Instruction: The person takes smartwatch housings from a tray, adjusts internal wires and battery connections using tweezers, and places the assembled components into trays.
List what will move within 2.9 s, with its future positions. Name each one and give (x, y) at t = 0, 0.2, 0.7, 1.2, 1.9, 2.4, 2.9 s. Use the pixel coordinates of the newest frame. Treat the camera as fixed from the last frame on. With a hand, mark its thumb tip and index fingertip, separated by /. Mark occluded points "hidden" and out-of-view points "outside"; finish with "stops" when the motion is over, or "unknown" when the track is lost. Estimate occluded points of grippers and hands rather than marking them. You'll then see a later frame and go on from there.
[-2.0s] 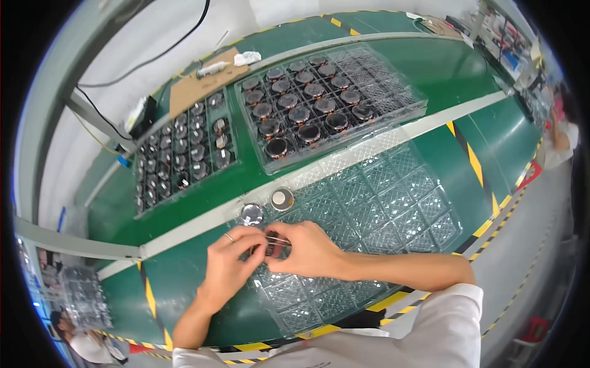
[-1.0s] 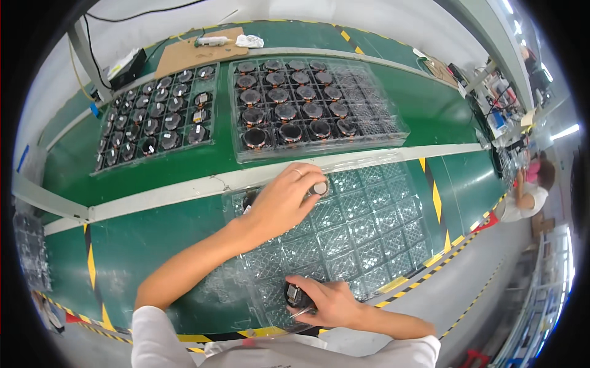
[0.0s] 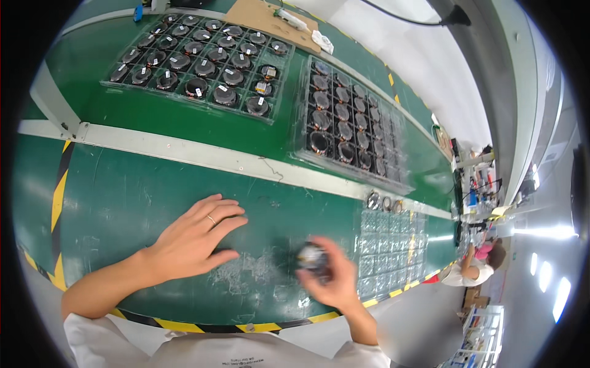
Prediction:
metal tweezers: (275, 280) (270, 273) (329, 229) (287, 206) (297, 216) (272, 201) (277, 202)
black round watch housing: (313, 258) (244, 254) (244, 245) (268, 239) (277, 259) (265, 250) (265, 250)
left hand: (233, 255)/(243, 222) (244, 271)/(257, 230) (240, 263)/(257, 235) (254, 259)/(273, 230) (252, 276)/(266, 260) (260, 269)/(278, 256) (232, 299)/(244, 286)
right hand: (299, 273)/(312, 237) (259, 273)/(268, 231) (324, 228)/(327, 223) (285, 209)/(287, 195) (288, 218)/(286, 204) (276, 211)/(280, 206) (279, 212)/(281, 207)

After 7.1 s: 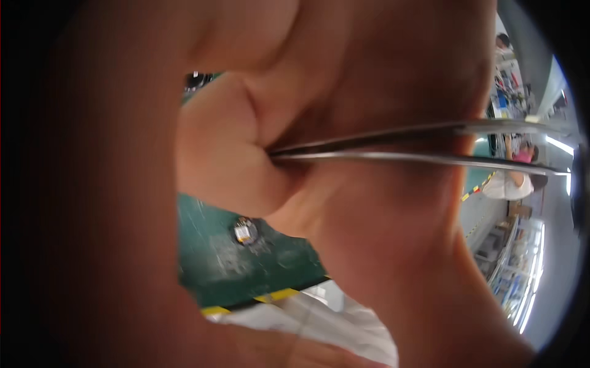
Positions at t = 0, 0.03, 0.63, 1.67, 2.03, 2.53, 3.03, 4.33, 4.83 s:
metal tweezers: (415, 147) (416, 148) (240, 147) (270, 136) (311, 172) (233, 271) (290, 149) (277, 182) (277, 183)
black round watch housing: (244, 231) (244, 231) (244, 231) (244, 231) (244, 231) (244, 231) (244, 231) (210, 214) (214, 216)
left hand: outside/(248, 326) outside/(229, 318) (147, 329)/(177, 319) outside unknown
right hand: (376, 53)/outside (367, 51)/outside (156, 100)/(163, 26) (181, 60)/(155, 24) (243, 106)/(170, 44) (249, 222)/(81, 136) (292, 155)/(279, 141) (282, 185)/(265, 176) (281, 187)/(266, 177)

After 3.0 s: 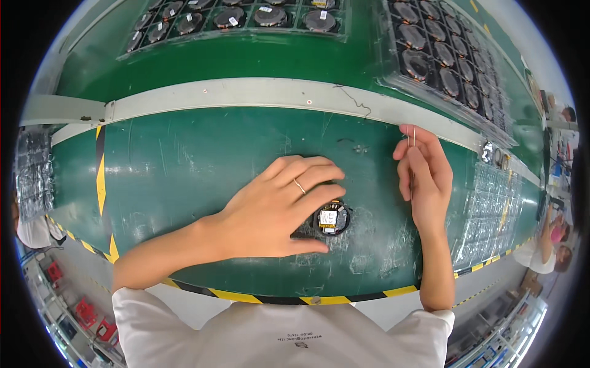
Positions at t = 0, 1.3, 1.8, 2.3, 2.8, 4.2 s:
metal tweezers: (411, 141) (390, 172) (389, 173) (388, 174) (388, 172) hidden
black round watch housing: (332, 218) (330, 217) (330, 218) (329, 220) (326, 219) (505, 192)
left hand: (320, 245)/(340, 196) (322, 242)/(338, 193) (316, 241)/(335, 196) (317, 237)/(332, 196) (314, 236)/(330, 191) (312, 222)/(337, 200)
right hand: (412, 149)/(401, 128) (393, 177)/(380, 160) (391, 179)/(380, 162) (393, 182)/(381, 167) (392, 176)/(379, 162) (512, 190)/(508, 186)

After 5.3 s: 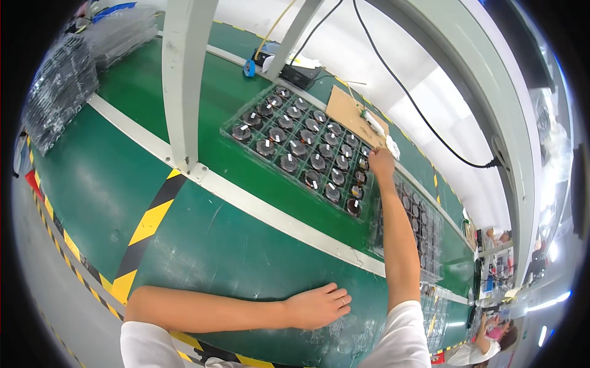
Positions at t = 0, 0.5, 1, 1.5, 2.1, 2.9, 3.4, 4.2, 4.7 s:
metal tweezers: hidden hidden hidden hidden (365, 302) (368, 306) (370, 308) (385, 307) hidden
black round watch housing: (366, 151) (370, 151) (374, 152) (344, 299) (334, 305) (333, 311) (336, 313) stops
round watch display with ribbon: (366, 150) (371, 151) (376, 152) (358, 297) (349, 304) (349, 310) (351, 314) (371, 320) (361, 310)
left hand: (328, 316)/(338, 308) (324, 311)/(332, 304) (328, 313)/(338, 307) (337, 311)/(350, 275) (330, 319)/(345, 293) (330, 324)/(344, 298) stops
right hand: (370, 152)/(372, 154) (349, 146)/(360, 145) (378, 149)/(381, 153) (363, 292)/(360, 289) (352, 301)/(349, 294) (353, 306)/(349, 298) (355, 308)/(348, 301) (372, 312)/(365, 307) (364, 305)/(364, 296)

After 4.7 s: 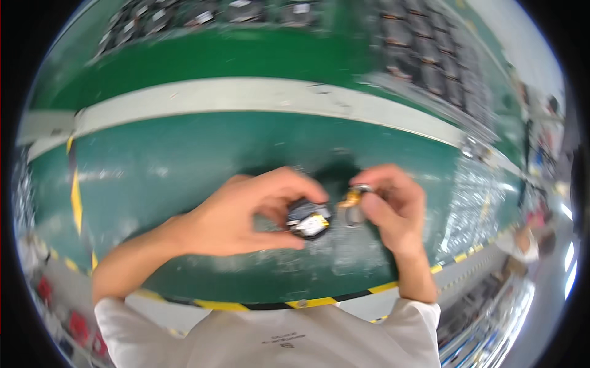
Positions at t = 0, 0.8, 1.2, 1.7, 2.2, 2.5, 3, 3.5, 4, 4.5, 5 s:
metal tweezers: hidden hidden hidden hidden hidden hidden outside (309, 42) (331, 116) (347, 192) (345, 208)
black round watch housing: (309, 220) (314, 218) (322, 108) outside outside outside outside outside outside outside hidden
black round watch housing: (299, 13) (299, 13) (299, 13) (299, 13) hidden hidden hidden hidden hidden (286, 196) (300, 215)
round watch display with ribbon: (354, 208) hidden hidden hidden hidden (491, 157) stops
round watch display with ribbon: (299, 11) (299, 11) (299, 11) (299, 11) hidden hidden hidden hidden hidden (310, 224) (308, 237)
left hand: (294, 250)/(313, 199) (303, 245)/(324, 195) (304, 183)/(302, 111) (317, 183)/(330, 183) (310, 186)/(319, 188) (286, 189)/(291, 190) (268, 177)/(281, 167) (262, 178)/(279, 130) (261, 180)/(276, 145) (290, 224)/(303, 172) (285, 238)/(311, 192)
right hand: (358, 197)/(357, 179) (463, 160)/(459, 157) (343, 97)/(334, 83) outside (288, 24)/(318, 13) (278, 16)/(278, 10) (278, 1)/outside (285, 139)/(281, 140) (296, 154)/(291, 172) (309, 198)/(315, 185) (307, 224)/(317, 209)

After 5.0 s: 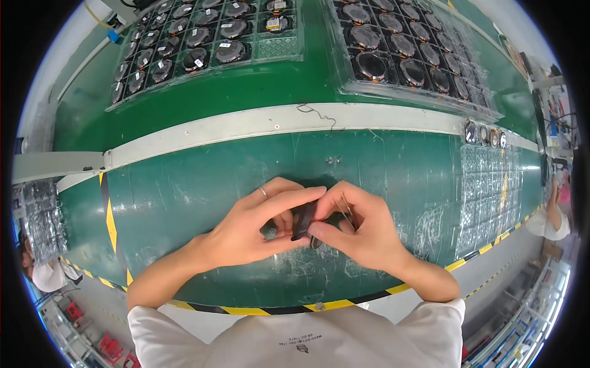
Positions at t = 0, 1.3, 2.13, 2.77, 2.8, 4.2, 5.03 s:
metal tweezers: (347, 211) (351, 216) (362, 194) (362, 195) (362, 196) hidden (339, 205)
black round watch housing: (303, 220) (287, 224) (285, 201) (283, 203) (283, 203) (300, 209) (297, 220)
round watch display with ribbon: (315, 240) (337, 255) (329, 221) (329, 222) (329, 222) (518, 143) hidden
left hand: (298, 244)/(316, 200) (285, 261)/(299, 193) (256, 186)/(308, 164) (235, 178)/(311, 168) (232, 177)/(310, 168) (299, 230)/(319, 180) (311, 241)/(318, 181)
right hand: (314, 228)/(321, 214) (318, 249)/(350, 221) (335, 197)/(346, 193) (336, 198)/(343, 190) (336, 198)/(343, 190) (526, 139)/(526, 142) (351, 213)/(339, 199)

